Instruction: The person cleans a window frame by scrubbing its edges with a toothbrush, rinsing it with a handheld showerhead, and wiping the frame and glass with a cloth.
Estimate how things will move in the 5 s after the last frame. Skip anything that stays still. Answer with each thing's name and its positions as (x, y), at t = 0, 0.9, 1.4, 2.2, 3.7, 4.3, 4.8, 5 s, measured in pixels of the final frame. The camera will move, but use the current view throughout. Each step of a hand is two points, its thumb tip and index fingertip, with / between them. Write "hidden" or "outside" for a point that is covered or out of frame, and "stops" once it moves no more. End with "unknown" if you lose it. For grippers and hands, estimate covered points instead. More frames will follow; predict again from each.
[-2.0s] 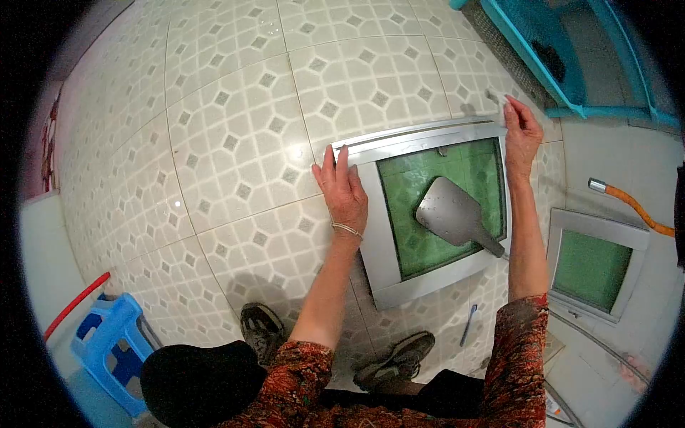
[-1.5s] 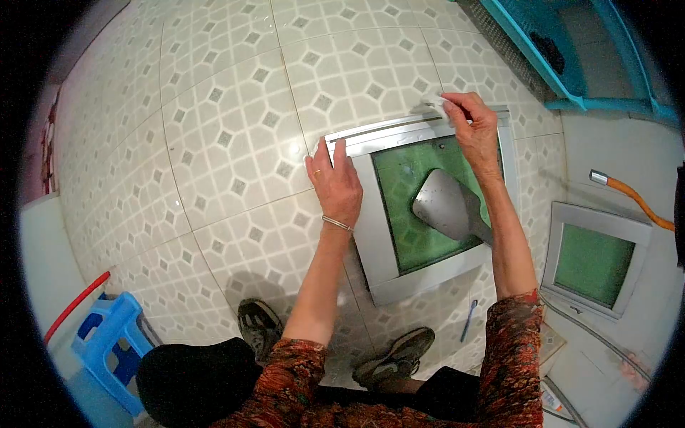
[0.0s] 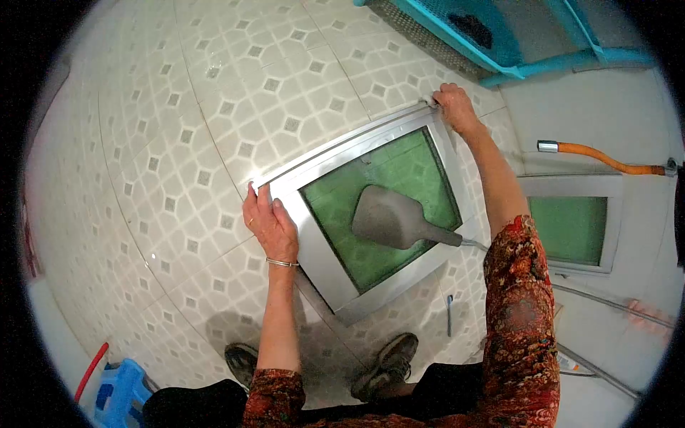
silver-framed window with green glass: (381, 205) (379, 213) (379, 218) (374, 223) (383, 217) (380, 219) (395, 208) (395, 208)
small white cloth: (432, 102) (276, 179) (300, 270) hidden (398, 276) (409, 272) (445, 256) (443, 242)
left hand: (276, 201)/(264, 184) (257, 210)/(245, 190) (229, 234)/(245, 213) (275, 225)/(255, 205) (285, 241)/(260, 230) (331, 256)/(322, 240) (421, 246)/(452, 226) (426, 230)/(438, 210)
right hand: (439, 102)/(436, 100) (281, 200)/(280, 197) (313, 286)/(310, 282) (334, 339)/(334, 336) (410, 287)/(404, 284) (411, 282)/(411, 283) (449, 259)/(451, 260) (443, 250)/(444, 255)

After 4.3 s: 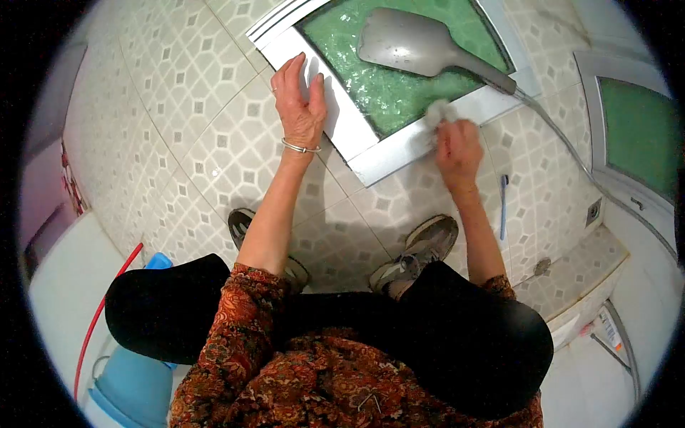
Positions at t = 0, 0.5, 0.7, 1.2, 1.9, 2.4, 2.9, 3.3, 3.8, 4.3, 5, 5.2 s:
silver-framed window with green glass: (401, 53) (417, 40) stops
gray handheld showerhead: (420, 46) (420, 49) (422, 41) (418, 20) (384, 13) (387, 22) (397, 30) (413, 44) (420, 78) (387, 105) (458, 126) (494, 147)
small white cloth: (439, 114) (491, 105) (492, 94) (535, 70) outside outside outside (473, 57) (441, 150) (361, 186) hidden hidden
left hand: (319, 77)/(304, 56) (451, 77)/(489, 50) (459, 62)/(472, 38) (460, 42)/(471, 12) (419, 11)/outside (423, 27)/outside (434, 35)/(448, 4) (456, 62)/(473, 33) (469, 103)/(478, 78) (435, 125)/(446, 97) (497, 158)/(519, 143) (525, 182)/(542, 171)
right hand: (443, 129)/(442, 130) (498, 111)/(500, 113) (491, 105)/(494, 111) (537, 75)/(544, 75) outside outside outside (550, 88)/(552, 91) (427, 160)/(429, 160) (377, 192)/(373, 189) (430, 215)/(429, 210) (512, 237)/(512, 232)

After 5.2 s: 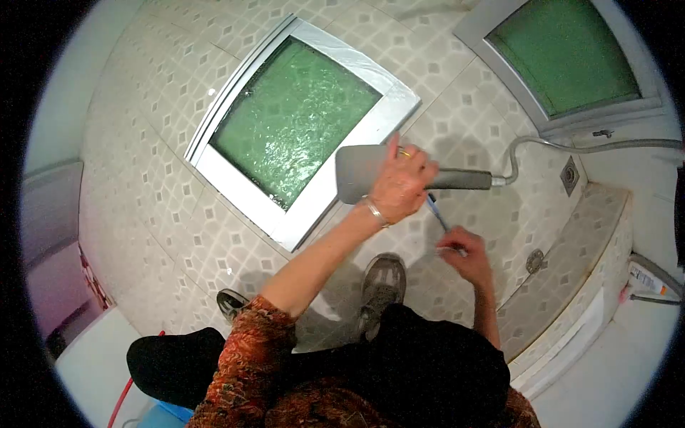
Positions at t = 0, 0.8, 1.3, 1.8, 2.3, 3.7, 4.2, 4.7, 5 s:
small white cloth: hidden (321, 29) (300, 85) (285, 46) (361, 92) (242, 100) (280, 51) (255, 108) (274, 81)
left hand: (424, 192)/(435, 171) (220, 191)/(210, 192) (229, 184)/(219, 187) (230, 186)/(220, 191) (229, 184)/(220, 189) stops
right hand: (446, 252)/(443, 246) (319, 29)/(322, 30) (315, 104)/(307, 90) (303, 62)/(305, 59) (368, 114)/(369, 110) (257, 100)/(239, 102) (290, 55)/(276, 54) (262, 121)/(250, 115) (291, 91)/(270, 83)

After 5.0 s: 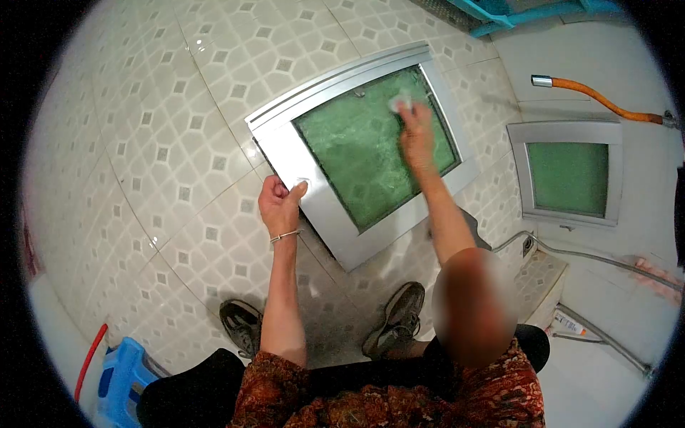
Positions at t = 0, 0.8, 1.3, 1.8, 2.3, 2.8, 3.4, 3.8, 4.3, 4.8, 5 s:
silver-framed window with green glass: (377, 146) (378, 146) (374, 147) (377, 149) (377, 148) (383, 141) (379, 128) (420, 51) (451, 139) (398, 158) (392, 159)
small white cloth: (400, 103) (424, 165) (446, 137) (326, 157) (424, 147) (442, 83) (442, 55) hidden hidden hidden (492, 143)
left hand: (303, 183)/(289, 186) (304, 182)/(291, 185) (304, 182)/(292, 185) (304, 184)/(293, 184) (304, 185)/(290, 188) (281, 163)/(280, 175) (255, 133)/(237, 142) (178, 48)/(182, 43) (231, 236)/(215, 204) (297, 236)/(302, 225) (304, 236)/(307, 225)
right hand: (410, 123)/(398, 103) (397, 181)/(420, 164) (423, 148)/(445, 136) (311, 190)/(326, 160) (420, 167)/(420, 147) (440, 71)/(444, 76) (443, 47)/(443, 48) (528, 25)/(517, 16) (540, 117)/(530, 101) (487, 146)/(478, 142) (498, 130)/(486, 133)

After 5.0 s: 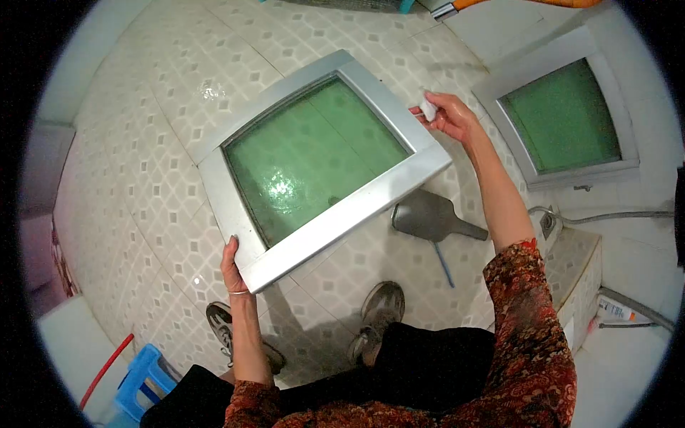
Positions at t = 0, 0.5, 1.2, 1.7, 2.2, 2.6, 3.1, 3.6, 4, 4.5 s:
silver-framed window with green glass: (310, 156) (302, 140) (294, 144) (299, 142) (298, 141) (292, 146) (285, 151) (274, 148) (266, 149) (263, 143)
small white cloth: (428, 107) (384, 105) (380, 124) (299, 214) (358, 166) (376, 144) (272, 250) (194, 178) (272, 231) (231, 222)
left hand: (232, 238)/(240, 230) (242, 216)/(243, 211) (240, 218)/(239, 227) (244, 227)/(244, 232) (243, 226)/(243, 230) (244, 228)/(247, 230) (233, 227)/(245, 230) (209, 232)/(244, 228) (222, 210)/(234, 209) (215, 214)/(232, 209)
right hand: (427, 88)/(420, 99) (380, 90)/(398, 88) (376, 135)/(384, 115) (307, 219)/(303, 215) (360, 166)/(362, 166) (368, 161)/(368, 152) (287, 254)/(273, 251) (203, 178)/(194, 176) (273, 226)/(263, 219) (236, 217)/(229, 213)

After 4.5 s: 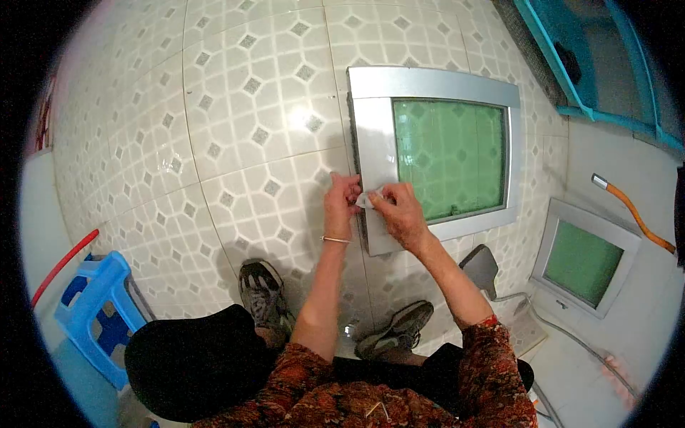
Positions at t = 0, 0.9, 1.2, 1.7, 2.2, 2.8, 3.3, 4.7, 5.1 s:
silver-framed window with green glass: (452, 157) (455, 173) (458, 173) (463, 171) (466, 171) (463, 172) (467, 179) (467, 184) (464, 186)
small white cloth: (366, 200) (501, 96) (323, 97) (433, 91) (484, 100) (525, 169) (511, 219) (503, 225) (510, 138)
left hand: (343, 175)/(358, 178) (384, 196)/(369, 204) (385, 199)/(378, 202) (391, 195)/(378, 206) (399, 193)/(378, 206) stops
right hand: (375, 199)/(371, 191) (492, 89)/(493, 87) (347, 95)/(344, 95) (446, 97)/(446, 95) (489, 102)/(489, 99) (527, 164)/(523, 167) (520, 220)/(521, 216) (509, 225)/(510, 220) (513, 138)/(517, 137)

